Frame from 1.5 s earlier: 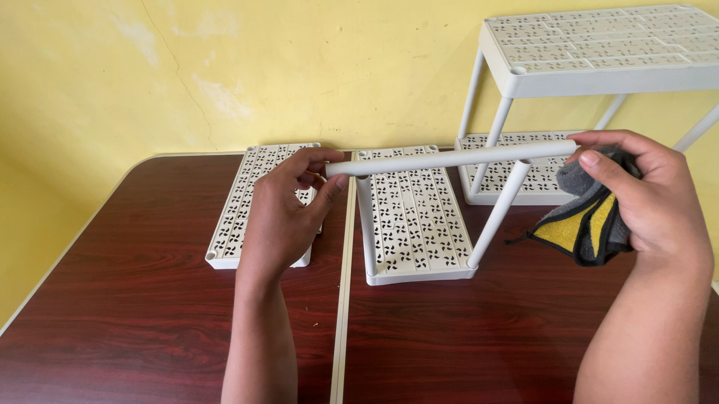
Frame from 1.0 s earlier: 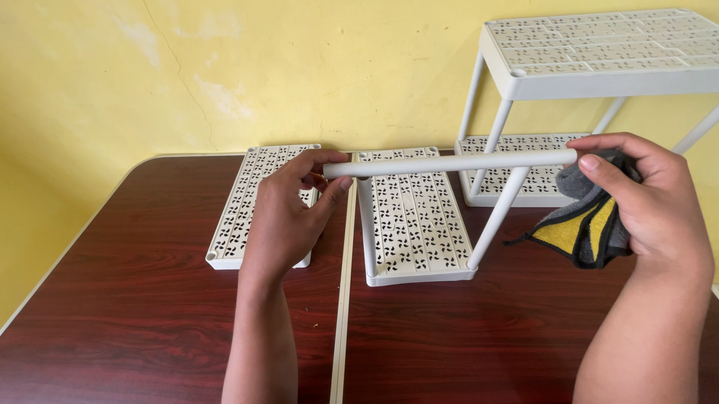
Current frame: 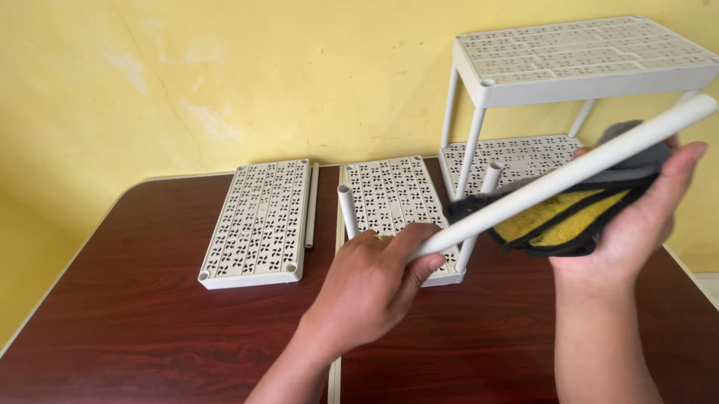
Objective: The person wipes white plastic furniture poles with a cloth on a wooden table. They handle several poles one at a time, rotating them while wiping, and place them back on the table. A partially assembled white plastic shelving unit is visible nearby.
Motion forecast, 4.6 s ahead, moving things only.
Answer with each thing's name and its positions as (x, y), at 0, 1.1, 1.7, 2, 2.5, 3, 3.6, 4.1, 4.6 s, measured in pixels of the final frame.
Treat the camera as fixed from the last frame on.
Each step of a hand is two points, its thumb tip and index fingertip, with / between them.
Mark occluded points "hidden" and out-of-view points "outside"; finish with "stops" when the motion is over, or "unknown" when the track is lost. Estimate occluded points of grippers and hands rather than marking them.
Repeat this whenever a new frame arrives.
white plastic pole: (545, 187) (546, 203) (567, 204) (523, 205) (522, 204) (537, 205) (538, 207) (553, 203) (545, 198)
yellow and grey cloth: (567, 204) (550, 229) (520, 251) (582, 229) (575, 229) (622, 228) (638, 227) (614, 225) (594, 220)
left hand: (439, 258)/(431, 240) (440, 261)/(434, 237) (433, 255)/(424, 249) (405, 239)/(391, 220) (392, 230)/(386, 221) (377, 225)/(372, 221) (375, 224)/(365, 219) (390, 234)/(379, 222) (399, 233)/(386, 224)
right hand: (695, 158)/(637, 136) (562, 179)/(555, 165) (510, 217)/(504, 196) (611, 185)/(597, 170) (602, 181)/(581, 177) (690, 175)/(639, 169) (693, 177)/(652, 166) (650, 180)/(616, 165) (633, 170)/(603, 159)

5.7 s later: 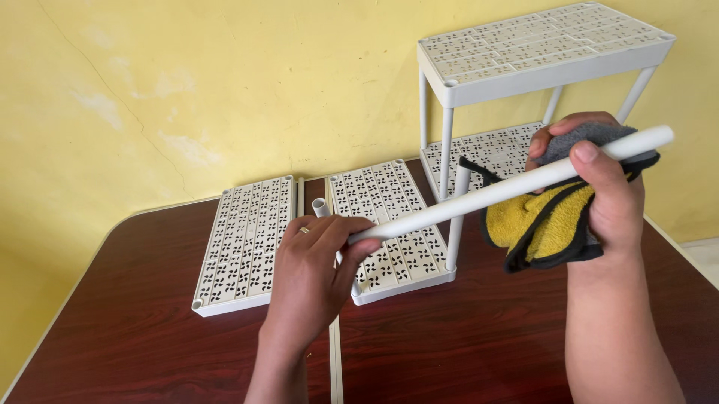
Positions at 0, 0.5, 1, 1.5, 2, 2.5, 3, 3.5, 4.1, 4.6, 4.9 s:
white plastic pole: (503, 190) (540, 177) (503, 193) (552, 188) (528, 190) (424, 226) (400, 233) (412, 192) (371, 154) (415, 214) (466, 206)
yellow and grey cloth: (556, 204) (502, 222) (544, 209) (464, 250) (535, 214) (478, 232) (499, 202) (532, 222) (610, 169) (463, 197) (528, 183)
left hand: (378, 244)/(365, 234) (407, 251)/(398, 233) (375, 245)/(372, 232) (411, 263)/(402, 242) (386, 245)/(384, 242) (420, 267)/(381, 206) (336, 267)/(342, 244) (363, 271)/(358, 239) (370, 264)/(362, 235) (375, 265)/(365, 241) (380, 261)/(385, 249)
right hand: (576, 153)/(559, 146) (491, 191)/(491, 174) (566, 159)/(551, 155) (444, 233)/(436, 216) (558, 164)/(543, 163) (449, 236)/(442, 214) (504, 212)/(486, 190) (531, 172)/(504, 125) (647, 118)/(693, 90) (441, 180)/(437, 173) (487, 164)/(502, 155)

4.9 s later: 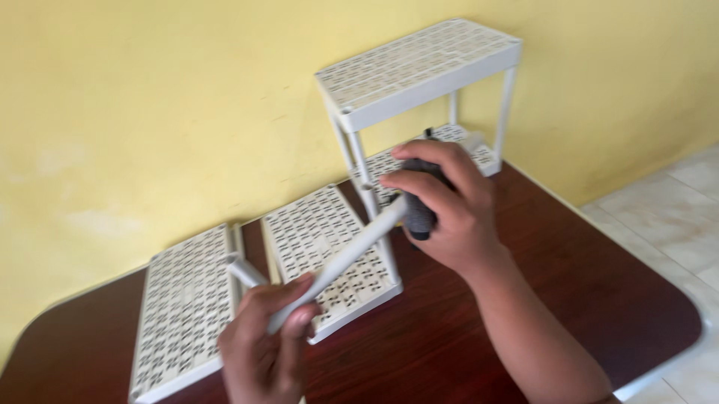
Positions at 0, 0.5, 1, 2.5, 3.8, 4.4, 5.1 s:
white plastic pole: (376, 229) (381, 228) (402, 214) (386, 221) (390, 221) (365, 231) (373, 233)
yellow and grey cloth: (418, 199) (401, 228) (377, 253) (403, 224) (401, 224) (445, 188) (448, 185)
left hand: (305, 304)/(309, 290) (314, 298)/(312, 279) (335, 293)/(334, 274) (327, 302)/(315, 288) (338, 303)/(327, 286) (284, 293)/(286, 279) (278, 290)/(298, 283)
right hand: (381, 188)/(387, 179) (371, 227)/(364, 206) (347, 245)/(340, 232) (366, 210)/(369, 199) (367, 214)/(371, 203) (417, 163)/(413, 162) (424, 164)/(422, 159)

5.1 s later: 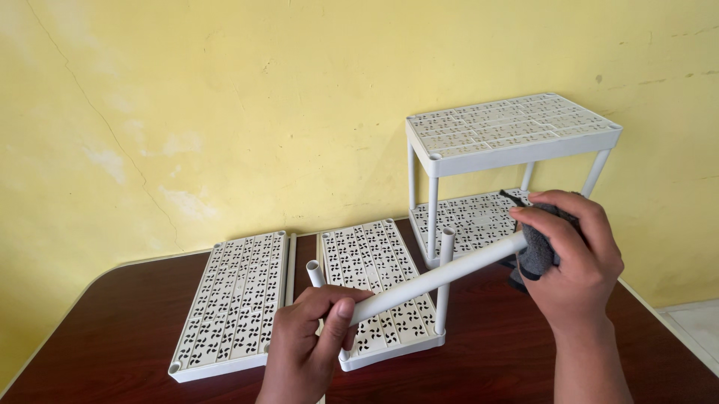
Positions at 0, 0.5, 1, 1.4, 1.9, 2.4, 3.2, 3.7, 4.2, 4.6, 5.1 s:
white plastic pole: (449, 272) (460, 265) (450, 258) (462, 261) (468, 258) (446, 261) (438, 256) (470, 246) (481, 255) (450, 259) (482, 252)
yellow and grey cloth: (537, 245) (472, 275) (488, 261) (452, 282) (486, 258) (485, 257) (531, 245) (448, 272) (491, 268) (493, 262) (461, 278)
left hand: (350, 301)/(366, 299) (391, 316)/(389, 298) (377, 300)/(383, 274) (385, 311)/(379, 286) (382, 296)/(373, 307) (362, 290)/(352, 296) (338, 282)/(332, 282) (378, 300)/(361, 293) (377, 304)/(356, 291) (348, 291)/(345, 296) (387, 310)/(377, 319)
right hand: (514, 219)/(517, 215) (444, 256)/(449, 243) (470, 239)/(465, 228) (434, 270)/(428, 256) (476, 242)/(468, 232) (468, 241)/(463, 230) (521, 217)/(512, 213) (425, 255)/(423, 251) (461, 235)/(467, 236) (467, 230)/(469, 230) (423, 264)/(435, 258)

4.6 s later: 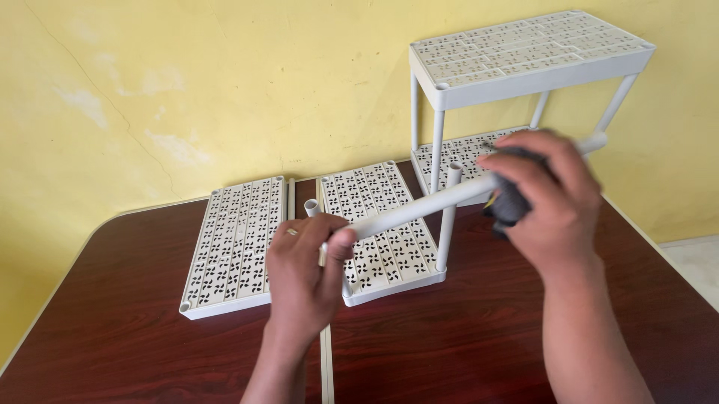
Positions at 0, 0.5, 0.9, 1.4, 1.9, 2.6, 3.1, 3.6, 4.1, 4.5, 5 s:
white plastic pole: (463, 191) (498, 184) (459, 197) (500, 183) (464, 187) (499, 185) (466, 195) (496, 170) (586, 204) (513, 220) (411, 185)
yellow and grey cloth: (509, 194) (473, 211) (534, 187) (480, 209) (548, 180) (481, 212) (562, 182) (453, 232) (564, 253) (529, 278) (593, 209)
left hand: (353, 225)/(350, 232) (394, 245)/(383, 255) (338, 230)/(341, 247) (397, 258)/(370, 244) (355, 235)/(332, 223) (403, 260)/(375, 245) (362, 250)/(338, 235) (441, 293)/(405, 267) (419, 259)/(377, 203) (419, 270)/(391, 230) (344, 234)/(332, 223)
right hand: (482, 160)/(485, 159) (433, 198)/(446, 190) (510, 159)/(511, 154) (443, 197)/(452, 189) (523, 145)/(523, 145) (444, 197)/(450, 188) (544, 158)/(538, 144) (418, 218)/(424, 210) (592, 223)/(628, 211) (550, 226)/(562, 209) (606, 163)/(651, 137)

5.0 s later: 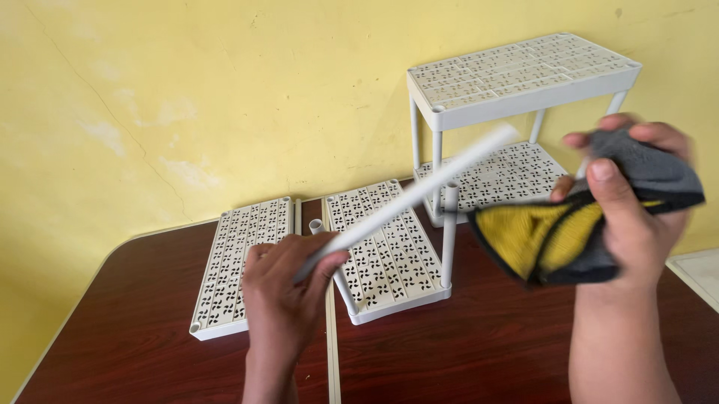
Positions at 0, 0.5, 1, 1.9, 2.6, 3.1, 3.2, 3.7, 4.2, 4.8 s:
white plastic pole: (407, 202) (459, 220) (451, 233) (450, 230) (430, 236) (432, 222) (435, 223) (460, 220) (450, 230) (470, 215)
yellow and grey cloth: (579, 219) (416, 264) (465, 240) (485, 216) (468, 229) (441, 210) (439, 204) (446, 209) (489, 190) (455, 204)
left hand: (345, 250)/(334, 241) (401, 271)/(385, 261) (401, 278)/(386, 264) (401, 294)/(391, 255) (397, 281)/(390, 244) (387, 274)/(378, 239) (395, 275)/(384, 239) (415, 280)/(406, 245) (401, 282)/(397, 250) (414, 280)/(414, 246)
right hand: (587, 175)/(627, 149) (384, 262)/(373, 248) (428, 215)/(432, 209) (447, 209)/(478, 194) (463, 219)/(460, 205) (437, 240)/(427, 202) (428, 231)/(418, 189) (420, 227)/(423, 203) (461, 196)/(470, 171) (433, 222)/(433, 201)

